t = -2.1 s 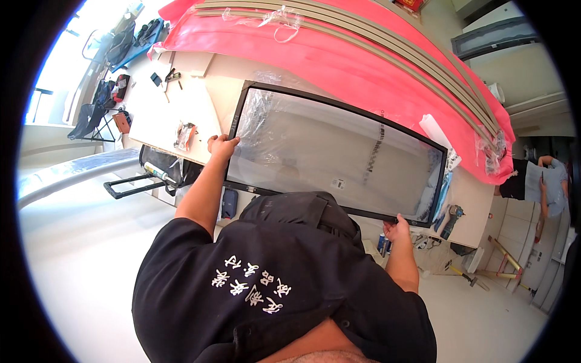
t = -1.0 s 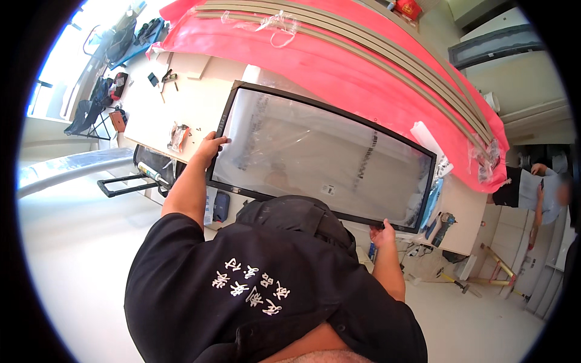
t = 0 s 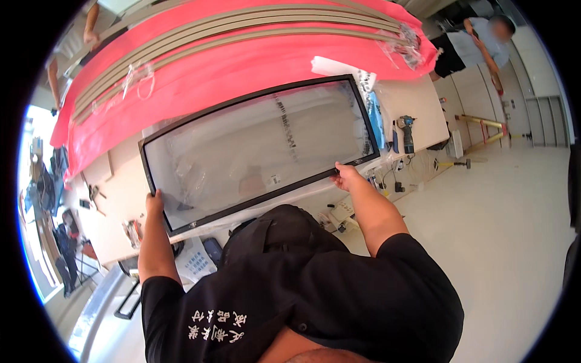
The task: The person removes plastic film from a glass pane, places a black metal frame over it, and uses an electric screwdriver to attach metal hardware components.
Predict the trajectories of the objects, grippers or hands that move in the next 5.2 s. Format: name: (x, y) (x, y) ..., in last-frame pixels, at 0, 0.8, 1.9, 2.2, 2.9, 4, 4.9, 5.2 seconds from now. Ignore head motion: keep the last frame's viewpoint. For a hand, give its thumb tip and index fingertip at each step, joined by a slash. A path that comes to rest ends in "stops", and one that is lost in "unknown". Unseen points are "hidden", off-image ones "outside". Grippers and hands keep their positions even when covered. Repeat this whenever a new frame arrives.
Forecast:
white and orange plastic packet: (137, 233) (137, 233) (137, 233) (137, 233) (137, 231) (154, 257) (188, 230) (183, 230)
left hand: (159, 188)/(155, 193) (225, 220)/(211, 204) (234, 225)/(219, 201) (211, 230)/(203, 216) (146, 235)/(149, 236) (158, 235)/(161, 236) (184, 264)/(173, 265) (160, 258)/(157, 257)
right hand: (336, 161)/(334, 169) (355, 171)/(363, 157) (352, 185)/(352, 172) (356, 171)/(356, 163) (336, 209)/(336, 203) (163, 232)/(166, 230) (222, 158)/(216, 165) (210, 161)/(206, 166)

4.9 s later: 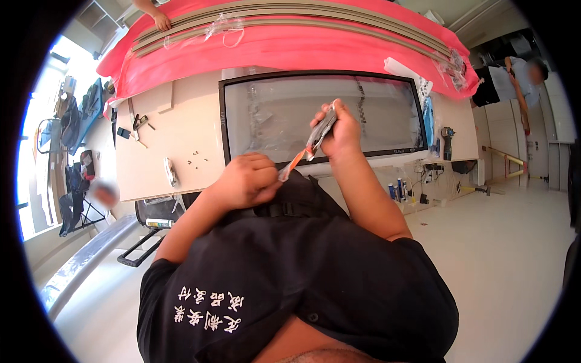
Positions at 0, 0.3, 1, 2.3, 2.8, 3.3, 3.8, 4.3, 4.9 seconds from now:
white and orange plastic packet: (316, 138) (311, 136) (273, 152) (255, 132) (258, 137) (265, 137) (287, 132) (277, 144) (280, 132)
left hand: (276, 185)/(266, 181) (245, 175)/(239, 175) (254, 134)/(275, 135) (255, 138)/(267, 134) (237, 133)/(256, 132) (243, 135)/(251, 141) (268, 159)/(269, 139) (275, 160)/(274, 145) (268, 152)/(269, 147)
right hand: (338, 101)/(332, 104) (331, 98)/(325, 101) (275, 123)/(278, 120) (277, 160)/(286, 153) (291, 154)/(306, 163) (301, 138)/(309, 154) (315, 135)/(323, 153) (313, 141)/(319, 157) (313, 137)/(311, 148)

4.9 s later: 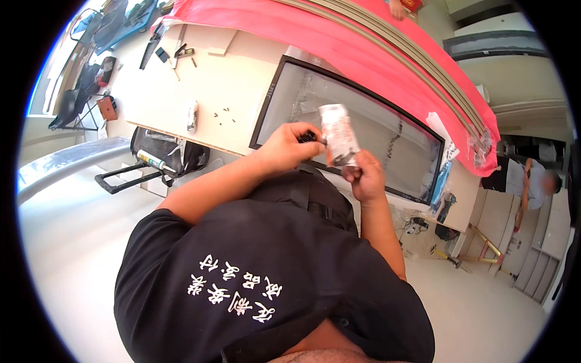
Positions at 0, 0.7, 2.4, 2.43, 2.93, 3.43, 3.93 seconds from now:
white and orange plastic packet: (338, 135) (354, 177) hidden hidden hidden hidden hidden
white and orange plastic packet: (192, 116) (192, 116) (279, 118) (287, 122) (313, 142) (334, 141) (324, 139)
dark metal hinge: (309, 138) (234, 126) hidden hidden (243, 126) stops
left hand: (318, 148)/(321, 143) (243, 129)/(235, 128) (258, 120)/(268, 121) (266, 123)/(276, 125) (303, 141)/(304, 131) (320, 128)/(314, 129) (295, 99)/(296, 112)
right hand: (360, 153)/(353, 161) (365, 189)/(363, 198) (338, 157)/(338, 152) (334, 149)/(333, 144) (313, 136)/(316, 139) (316, 142)/(325, 140) (330, 146)/(330, 136)

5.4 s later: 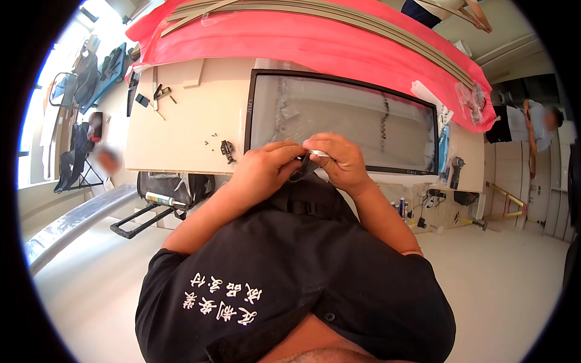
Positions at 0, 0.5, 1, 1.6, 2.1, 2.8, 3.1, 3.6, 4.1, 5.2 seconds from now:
white and orange plastic packet: (306, 164) (297, 143) (300, 148) (299, 141) (306, 135) (341, 141) (345, 150) (350, 157) (346, 161) hidden
dark metal hinge: hidden (294, 153) (296, 155) (297, 150) (273, 136) (218, 155) (200, 160) (190, 154) stops
left hand: (295, 163)/(302, 151) (288, 154)/(287, 133) (296, 168)/(296, 139) (287, 162)/(279, 146) (248, 131)/(262, 129) (211, 151)/(214, 149) (194, 160)/(191, 158) (187, 154)/(182, 156) (193, 159)/(182, 157) (235, 157)/(233, 165)
right hand: (312, 156)/(309, 146) (309, 153)/(302, 158) (311, 157)/(315, 164) (318, 138)/(308, 145) (324, 137)/(309, 139) (355, 144)/(344, 141) (359, 153)/(349, 151) (363, 159)/(355, 158) (357, 164)/(351, 163) (371, 211)/(373, 207)

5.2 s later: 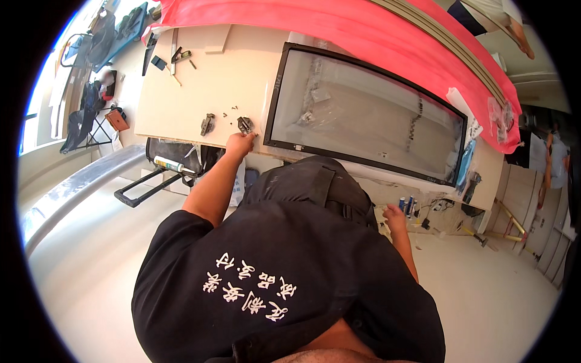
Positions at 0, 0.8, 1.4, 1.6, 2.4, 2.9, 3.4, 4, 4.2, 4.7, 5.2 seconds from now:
dark metal hinge: (245, 126) (310, 146) (323, 145) (324, 152) (351, 143) (301, 151) (300, 157) (306, 149) (314, 157) (310, 162) (307, 156)
left hand: (255, 133)/(251, 141) (297, 144)/(296, 157) (302, 133)/(309, 137) (308, 131)/(311, 145) (279, 135)/(280, 138) (290, 156)/(291, 143) (289, 154)/(292, 141) (299, 155)/(301, 142) (306, 165)/(304, 154) (306, 168)/(300, 159) (299, 158)/(294, 146)
right hand: (385, 210)/(387, 205) (316, 153)/(311, 121) (316, 158)/(318, 132) (316, 165)/(320, 133) (341, 153)/(347, 140) (302, 151)/(307, 148) (300, 156)/(304, 154) (312, 158)/(312, 148) (316, 167)/(317, 153) (310, 175)/(319, 162) (306, 164)/(313, 165)

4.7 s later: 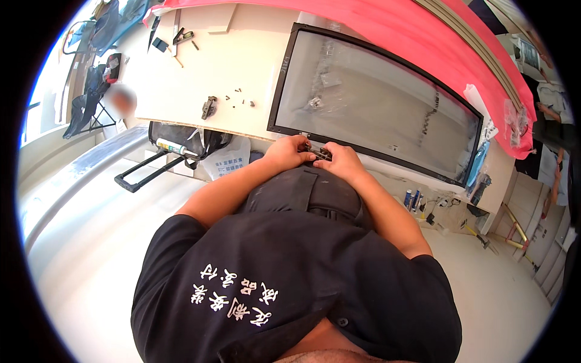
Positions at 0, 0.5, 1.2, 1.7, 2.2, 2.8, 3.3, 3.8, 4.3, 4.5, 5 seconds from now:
dark metal hinge: (316, 152) (313, 145) (300, 143) (298, 148) stops
dark metal hinge: (209, 107) (209, 107) (209, 107) (209, 107) (209, 107) (215, 94) (352, 141) (429, 196) (448, 199) stops
left hand: (311, 157)/(306, 147) (305, 146)/(300, 133) (292, 138)/(299, 128) (292, 138)/(298, 131) (277, 135)/(281, 125) (218, 99)/(214, 96) (344, 151)/(338, 140) (417, 208)/(421, 189) (436, 210)/(440, 193) (441, 205)/(446, 188) (439, 208)/(440, 191)
right hand: (315, 165)/(325, 151) (311, 153)/(318, 154) (300, 136)/(297, 150) (299, 142)/(297, 155) (314, 159)/(313, 163) (365, 169)/(363, 168) (348, 165)/(353, 138) (427, 204)/(431, 190) (444, 205)/(450, 193) stops

